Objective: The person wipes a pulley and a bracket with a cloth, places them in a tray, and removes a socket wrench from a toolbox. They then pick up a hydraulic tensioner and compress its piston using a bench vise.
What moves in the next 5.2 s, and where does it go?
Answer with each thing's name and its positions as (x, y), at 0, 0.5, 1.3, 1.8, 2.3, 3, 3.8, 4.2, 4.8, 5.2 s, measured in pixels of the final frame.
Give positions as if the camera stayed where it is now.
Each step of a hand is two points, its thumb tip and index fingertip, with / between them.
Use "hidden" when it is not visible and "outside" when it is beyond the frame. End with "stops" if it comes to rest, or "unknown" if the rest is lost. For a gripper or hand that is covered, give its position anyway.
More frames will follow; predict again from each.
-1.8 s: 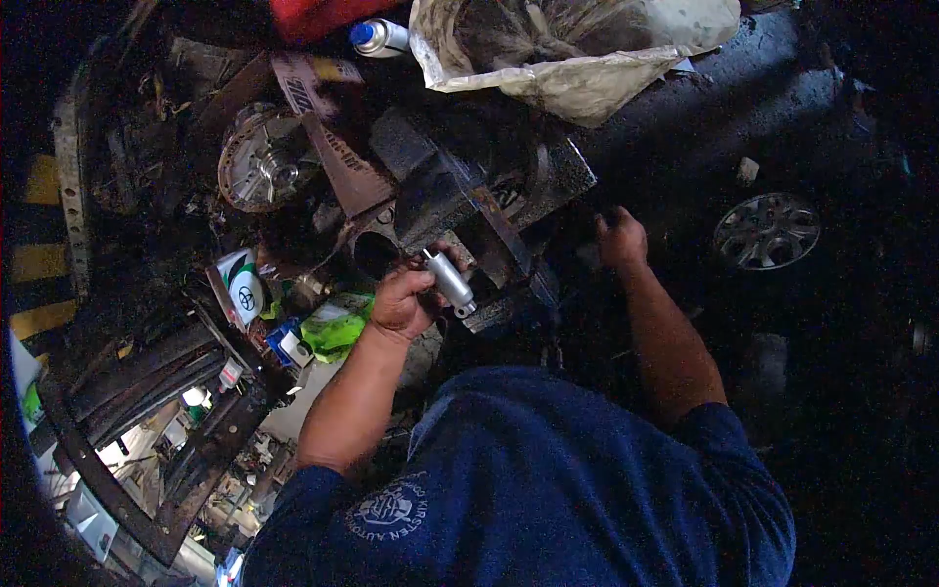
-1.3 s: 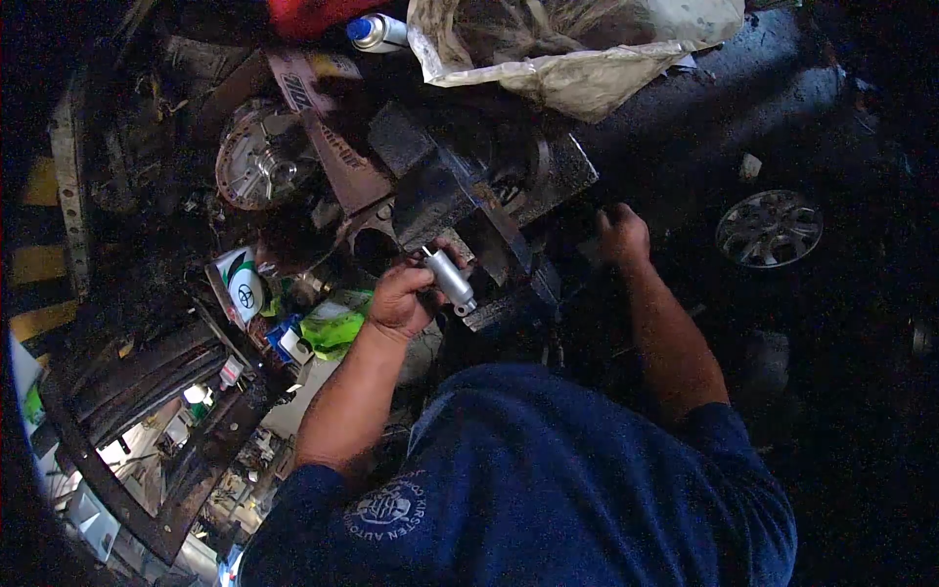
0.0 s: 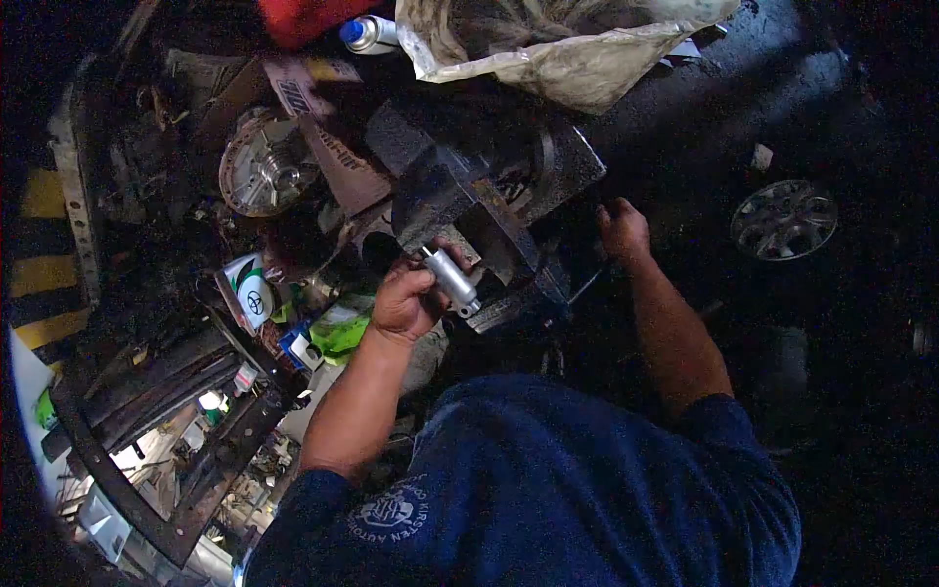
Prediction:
metal bench vise handle: (593, 279) (593, 279) (586, 280) (585, 281) (585, 281) (586, 282) (596, 300) (560, 326) (535, 343) (512, 365)
left hand: (427, 276)/(443, 241) (427, 277)/(443, 242) (428, 279)/(444, 243) (427, 278)/(446, 243) (426, 278)/(444, 243) (426, 278)/(445, 244) (426, 278)/(440, 247) (391, 272)/(416, 261) (391, 266)/(415, 271) (430, 364)/(433, 348)
right hand: (600, 211)/(616, 201) (601, 211)/(612, 205) (588, 216)/(606, 206) (586, 213)/(600, 205) (587, 213)/(602, 208) (587, 214)/(602, 208) (602, 248)/(611, 247) (554, 330)/(574, 316) (524, 365)/(547, 359) (507, 386)/(521, 386)

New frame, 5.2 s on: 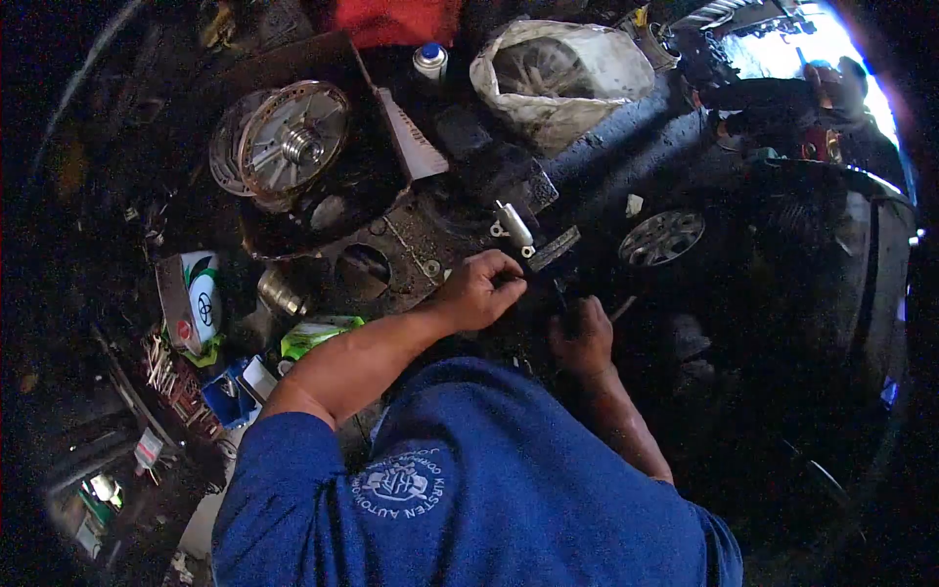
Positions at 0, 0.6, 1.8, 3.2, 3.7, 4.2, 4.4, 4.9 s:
metal bench vise handle: (562, 296) (565, 305) (568, 285) (575, 278) (574, 280) (580, 277) (589, 279) (588, 279)
left hand: (520, 285)/(515, 276) (550, 338)/(569, 294) (556, 334)/(567, 294) (567, 332)/(575, 291) (566, 334)/(574, 291) (573, 328)/(581, 286) (585, 323)/(591, 281) (587, 323)/(590, 280)
right hand: (558, 321)/(573, 312) (552, 313)/(566, 297) (544, 331)/(560, 303) (566, 305)/(576, 301) (556, 322)/(568, 299) (570, 307)/(579, 296) (581, 297)/(588, 288) (575, 305)/(584, 285)

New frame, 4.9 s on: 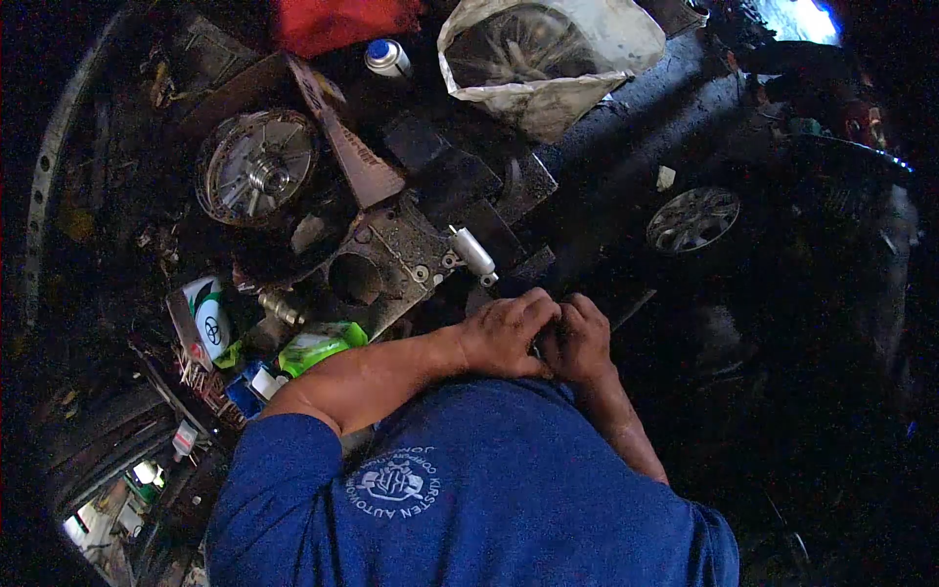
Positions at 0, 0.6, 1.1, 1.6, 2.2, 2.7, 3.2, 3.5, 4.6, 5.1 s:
metal bench vise handle: (559, 311) (559, 313) (559, 314) (582, 307) (576, 305) (572, 354) stops
left hand: (549, 364)/(555, 318) (547, 367)/(555, 318) (549, 369)/(556, 317) (579, 346)/(583, 290) (558, 345)/(564, 282) (447, 299)/(438, 266) (448, 257)/(457, 234) (452, 257)/(459, 234) stops
right hand: (546, 336)/(556, 314) (547, 338)/(557, 315) (547, 337)/(557, 318) (576, 312)/(583, 294) (572, 309)/(581, 290) (590, 293)/(595, 283) stops

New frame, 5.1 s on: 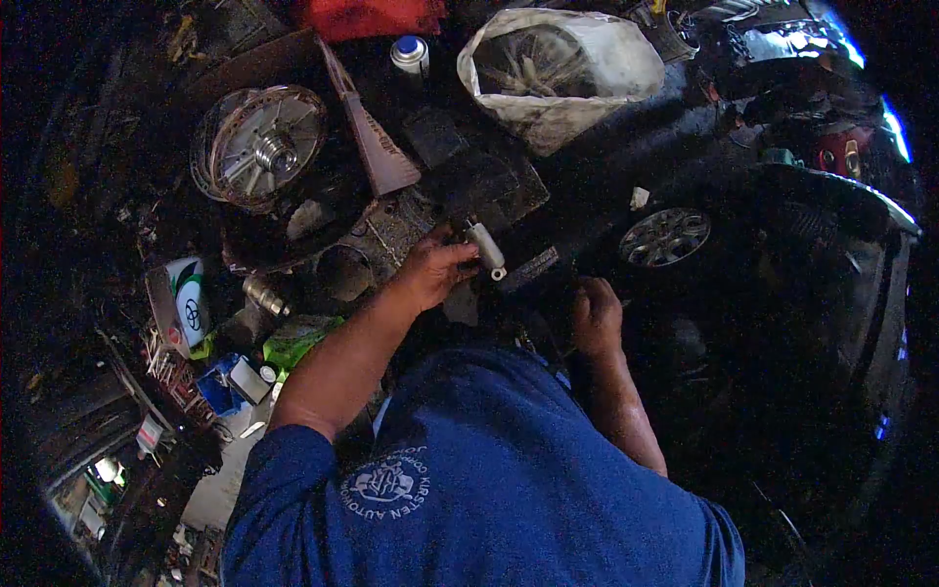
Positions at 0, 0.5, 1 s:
metal bench vise handle: (569, 348) (580, 339) (578, 315)
right hand: (584, 294)/(586, 284) (598, 277)/(599, 267) (583, 270)/(594, 265)

